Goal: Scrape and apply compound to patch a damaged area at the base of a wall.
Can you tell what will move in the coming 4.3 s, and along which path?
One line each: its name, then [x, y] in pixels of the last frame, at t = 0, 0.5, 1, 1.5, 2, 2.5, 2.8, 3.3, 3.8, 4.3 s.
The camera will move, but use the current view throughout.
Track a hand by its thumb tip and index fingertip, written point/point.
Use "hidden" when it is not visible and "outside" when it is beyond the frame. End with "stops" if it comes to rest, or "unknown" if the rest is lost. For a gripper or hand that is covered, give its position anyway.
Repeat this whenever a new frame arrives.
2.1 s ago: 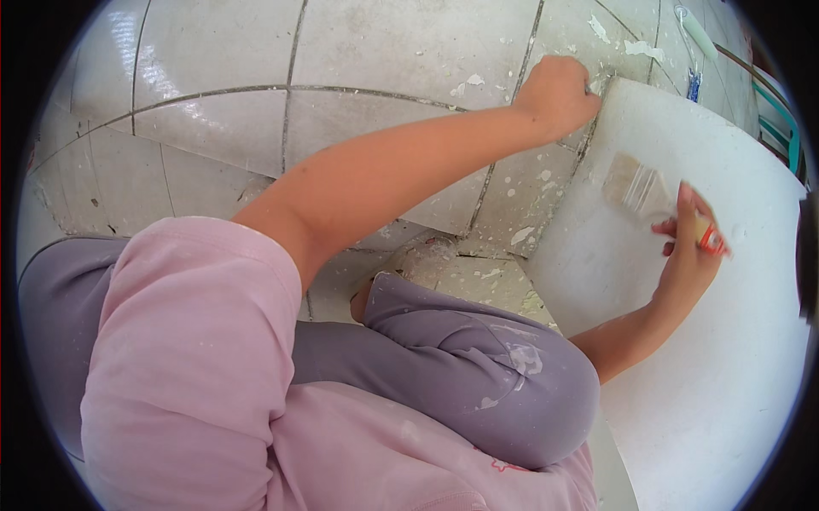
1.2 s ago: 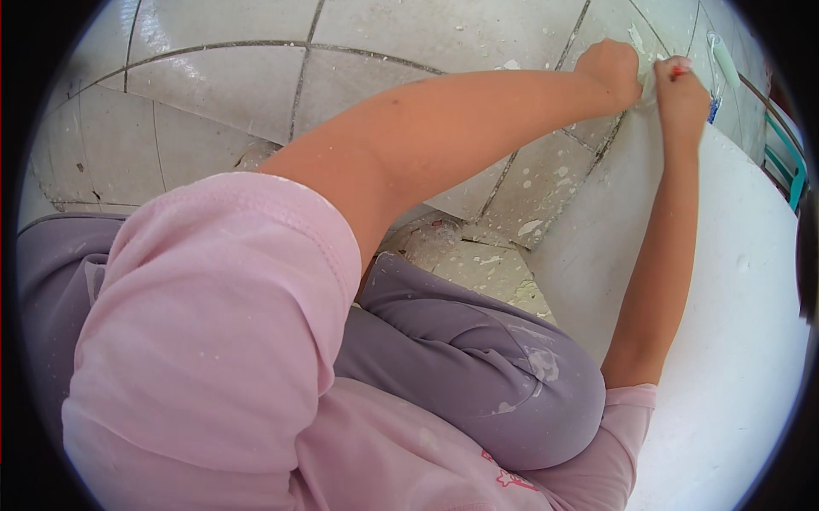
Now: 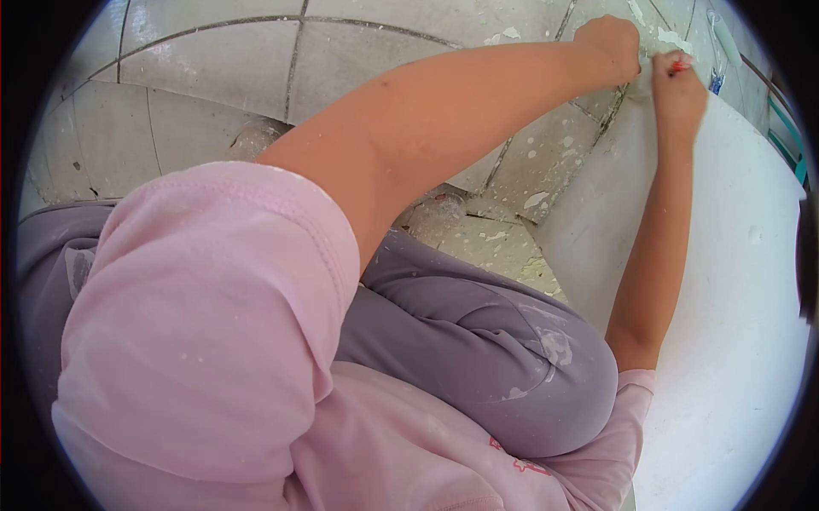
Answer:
paintbrush with red-tipped wooden handle: [658, 72] [659, 84] [701, 115] [748, 156] [740, 179] [738, 172] [744, 198] [741, 183] [720, 160] [702, 142]
metal putty knife with dark paint-spattered handle: hidden hidden [615, 53] [632, 3] [543, 113] [678, 32] [648, 65] [609, 76] [615, 173] [614, 49]
left hand: [631, 67]/[618, 55] [630, 73]/[628, 66] [610, 45]/[594, 32] [645, 19]/[630, 3] [555, 112]/[551, 109] [664, 25]/[676, 19] [629, 70]/[634, 63] [576, 102]/[594, 101] [607, 173]/[623, 146] [620, 40]/[609, 43]
right hand: [661, 52]/[667, 70] [671, 68]/[676, 90] [718, 103]/[710, 115] [769, 161]/[756, 173] [771, 187]/[752, 205] [773, 184]/[752, 190] [781, 213]/[760, 216] [783, 208]/[762, 208] [779, 212]/[757, 218] [720, 128]/[706, 146]

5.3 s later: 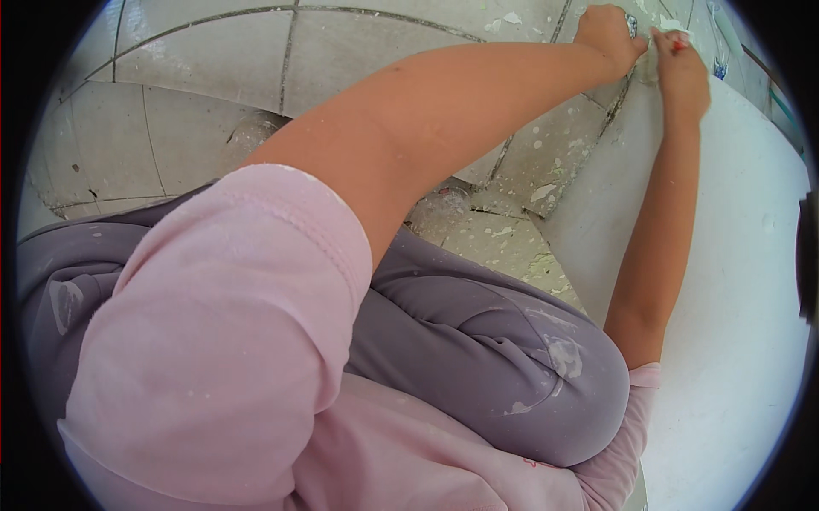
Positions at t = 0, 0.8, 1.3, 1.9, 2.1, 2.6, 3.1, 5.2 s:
paintbrush with red-tipped wooden handle: [664, 54] [646, 79] [651, 71] [698, 120] [703, 117] [722, 147] [728, 143] [658, 88]
metal putty knife with dark paint-spattered handle: [632, 28] [617, 44] [614, 40] [623, 45] [675, 36] [656, 45] [681, 73] [616, 59]
left hand: [626, 35]/[605, 23] [628, 63]/[603, 55] [627, 61]/[601, 51] [618, 19]/[600, 24] outside outside [658, 16]/[655, 24] [626, 72]/[602, 61]
right hand: [652, 27]/[673, 54] [647, 63]/[656, 61] [644, 59]/[655, 53] [700, 88]/[706, 117] [721, 99]/[709, 113] [750, 144]/[729, 139] [758, 136]/[733, 135] [649, 77]/[661, 60]

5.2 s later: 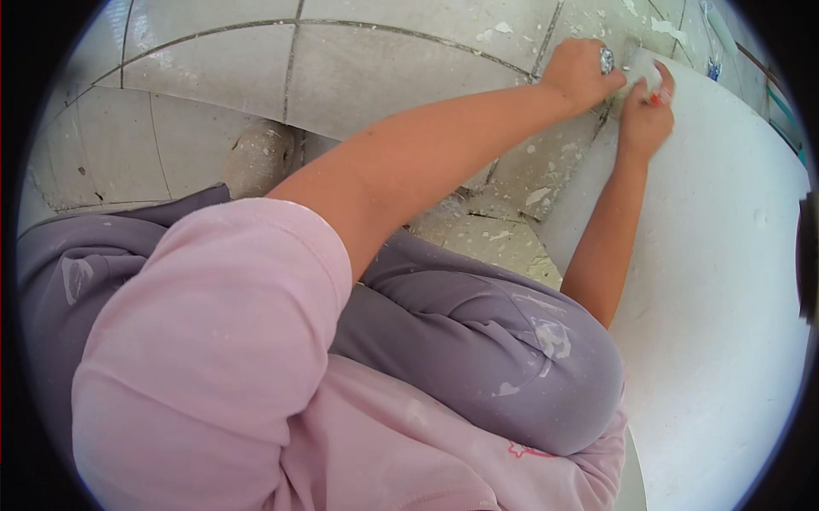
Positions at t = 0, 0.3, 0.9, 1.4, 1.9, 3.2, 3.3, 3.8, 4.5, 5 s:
paintbrush with red-tipped wooden handle: [649, 89] [665, 147] [648, 126] [629, 100] [649, 137] [631, 145] [651, 172] [650, 201] [639, 161] [682, 214]
metal putty knife with dark paint-spattered handle: [607, 63] [598, 76] [592, 87] [599, 87] [594, 97] [581, 112] [578, 109] [578, 107] [579, 101] [585, 109]
left hand: [617, 76]/[593, 65] [610, 90]/[590, 84] [609, 102]/[589, 90] [612, 100]/[588, 91] [604, 109]/[584, 98] [593, 126]/[579, 118] [591, 124]/[579, 115] [593, 122]/[578, 112] [592, 118]/[570, 110] [598, 122]/[577, 114]
right hand: [639, 79]/[651, 62] [676, 126]/[695, 121] [643, 99]/[656, 85] [632, 94]/[644, 74] [637, 105]/[653, 117] [630, 123]/[633, 140] [654, 146]/[652, 164] [656, 178]/[651, 193] [642, 142]/[635, 152] [685, 179]/[686, 212]

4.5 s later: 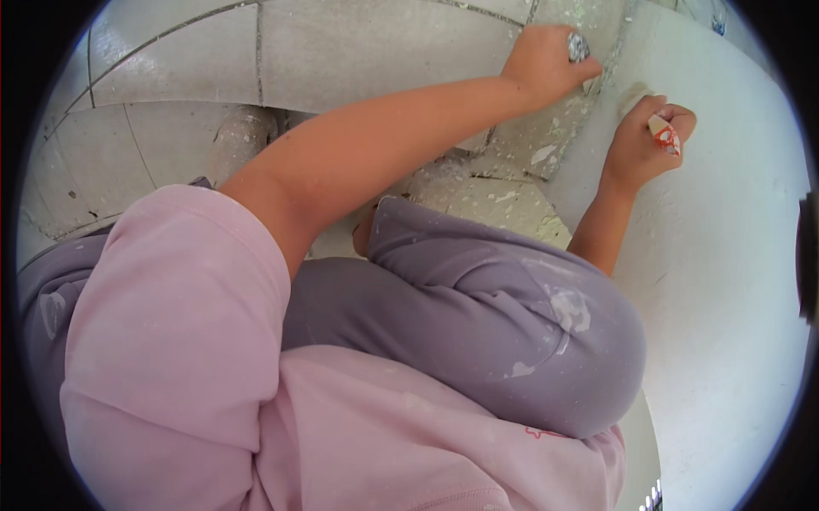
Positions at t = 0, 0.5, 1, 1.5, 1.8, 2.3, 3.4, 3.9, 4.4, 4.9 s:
paintbrush with red-tipped wooden handle: [650, 118] [700, 175] [677, 124] [635, 94] [636, 110] [640, 97] [740, 179] [624, 110] [652, 143] [660, 164]
metal putty knife with dark paint-spattered handle: [581, 54] [588, 62] [589, 64] [588, 60] [581, 59] [588, 58] outside outside outside outside
right hand: [652, 97]/[646, 108] [701, 138]/[704, 174] [674, 94]/[679, 118] [639, 76]/[643, 91] [624, 87]/[639, 104] [640, 82]/[647, 103] [767, 247]/[755, 209] [663, 152]/[647, 138] [694, 185]/[677, 175] [696, 194]/[686, 186]

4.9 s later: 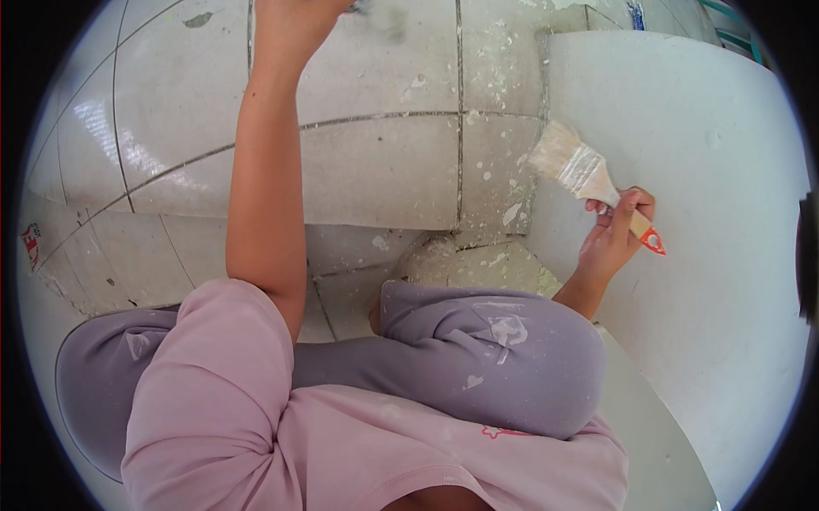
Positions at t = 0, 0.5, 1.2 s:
paintbrush with red-tipped wooden handle: [596, 185] [607, 150] [634, 206]
metal putty knife with dark paint-spattered handle: [371, 13] [512, 98] [517, 113]
left hand: outside [524, 103]/[509, 101] [528, 115]/[516, 111]
right hand: [637, 194]/[629, 192] [601, 124]/[610, 122] [654, 193]/[656, 201]

